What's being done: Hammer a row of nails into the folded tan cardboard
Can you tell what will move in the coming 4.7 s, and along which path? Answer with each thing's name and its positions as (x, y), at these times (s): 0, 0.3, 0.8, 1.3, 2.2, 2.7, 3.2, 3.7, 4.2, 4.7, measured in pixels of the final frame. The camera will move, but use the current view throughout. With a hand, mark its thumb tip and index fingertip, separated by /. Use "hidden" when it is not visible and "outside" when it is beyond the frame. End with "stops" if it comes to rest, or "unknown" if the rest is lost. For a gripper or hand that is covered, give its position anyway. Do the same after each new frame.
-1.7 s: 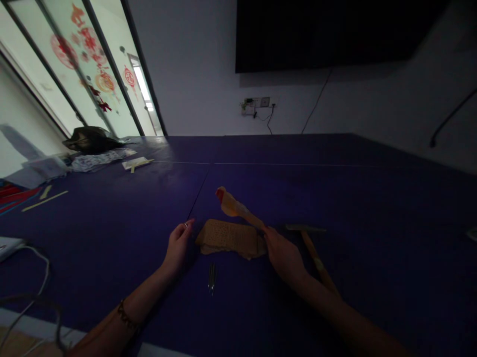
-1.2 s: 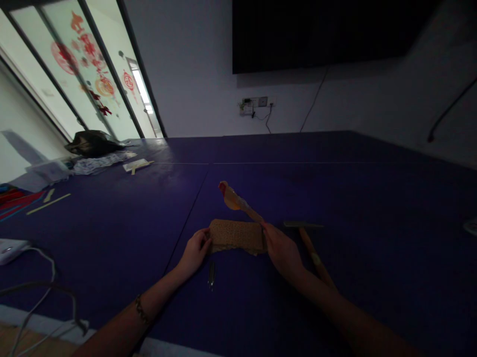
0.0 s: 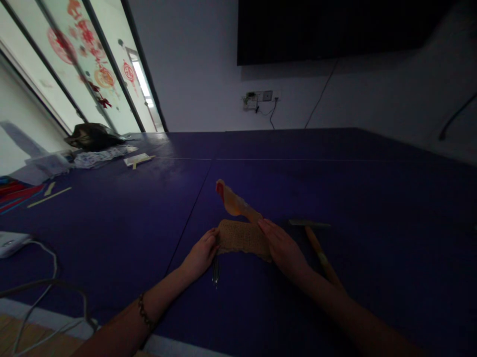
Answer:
small metal nail: hidden hidden (195, 234) (254, 234) (259, 244) stops
left hand: (216, 246)/(218, 250) (216, 246)/(222, 243) (198, 237)/(192, 243) (254, 236)/(254, 238) (259, 248)/(258, 251) stops
right hand: (272, 240)/(255, 226) (258, 250)/(246, 242) (260, 250)/(248, 245) (262, 252)/(251, 232) (261, 253)/(252, 234) (310, 247)/(303, 233) (337, 299)/(340, 292) (339, 299)/(341, 302) (335, 299)/(337, 300) (329, 289)/(331, 295)

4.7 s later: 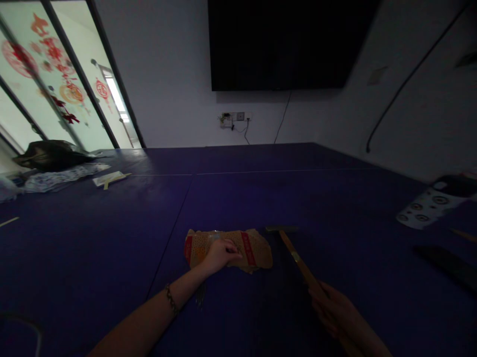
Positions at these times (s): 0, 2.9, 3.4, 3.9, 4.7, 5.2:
wooden-handled hammer: (298, 261) hidden (256, 286) (280, 290) (284, 287) (283, 285)
left hand: (242, 257)/(238, 261) (244, 256)/(241, 259) (244, 257)/(239, 259) (238, 267)/(244, 244) (194, 282)/(195, 287) (193, 287)/(192, 290)

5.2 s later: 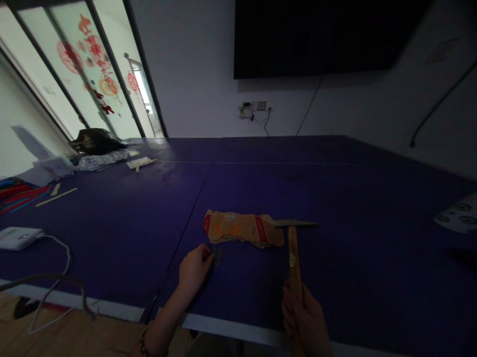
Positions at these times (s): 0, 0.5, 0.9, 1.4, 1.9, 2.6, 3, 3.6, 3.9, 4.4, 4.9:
wooden-handled hammer: (294, 263) (293, 262) (291, 261) (280, 262) stops
small metal nail: (215, 256) (210, 256) (210, 247) (246, 223) (252, 231) stops
left hand: (210, 256)/(209, 258) (205, 261)/(206, 261) (206, 252)/(209, 253) (249, 223)/(246, 223) (252, 235)/(251, 233) (252, 236)/(252, 236) stops
right hand: (283, 286)/(284, 291) (282, 284)/(283, 290) (281, 284)/(282, 290) (273, 287)/(273, 287) (272, 291)/(270, 286) stops

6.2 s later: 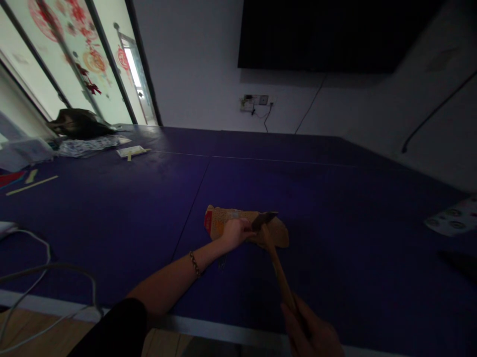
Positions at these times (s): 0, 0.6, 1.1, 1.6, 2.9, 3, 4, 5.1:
wooden-handled hammer: (277, 264) (280, 259) (276, 263) (275, 262) (273, 262) (273, 262) (295, 261) (291, 262)
left hand: (255, 234)/(252, 233) (254, 234)/(253, 234) (255, 235)/(252, 234) (254, 235)/(253, 233) (255, 234)/(251, 233) (255, 234)/(251, 233) (258, 235)/(256, 229) (232, 217)/(234, 215)
right hand: (283, 310)/(273, 297) (285, 311)/(280, 289) (281, 307)/(278, 292) (279, 309)/(275, 290) (276, 302)/(275, 290) (276, 303)/(275, 290) (293, 305)/(289, 292) (289, 284)/(281, 290)

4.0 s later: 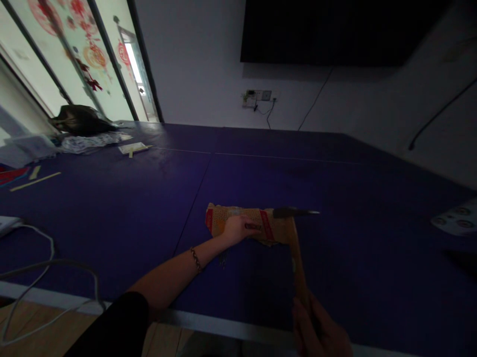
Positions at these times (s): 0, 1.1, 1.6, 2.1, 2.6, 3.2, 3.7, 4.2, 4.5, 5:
wooden-handled hammer: (297, 259) (293, 259) (288, 259) (290, 257) (288, 256) (279, 258) stops
small metal nail: hidden hidden (216, 251) (215, 252) (204, 259) (237, 214) (240, 219) (247, 218) (248, 226) (250, 228)
left hand: (260, 233)/(258, 227) (233, 215)/(235, 212) (212, 255)/(213, 260) (211, 255)/(211, 256) (195, 268)/(198, 271) (235, 217)/(235, 219) (238, 223)/(238, 225) (246, 220)/(247, 220) (247, 227)/(249, 228) (251, 230)/(251, 232)
right hand: (294, 302)/(290, 290) (290, 281)/(282, 287) (285, 281)/(279, 289) (285, 280)/(281, 289) (286, 281)/(279, 285) (278, 281)/(270, 278) stops

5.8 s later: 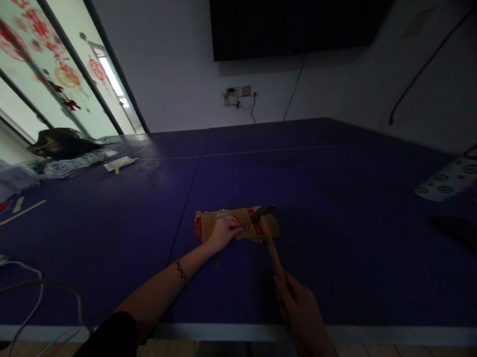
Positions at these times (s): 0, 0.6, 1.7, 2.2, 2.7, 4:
wooden-handled hammer: (274, 253) (274, 253) (263, 257) (269, 256) (266, 257) (282, 256)
right hand: (273, 277)/(268, 276) (273, 277)/(268, 276) (267, 288)/(263, 281) (273, 298)/(271, 280) (270, 303)/(273, 282) (282, 291)/(278, 278)

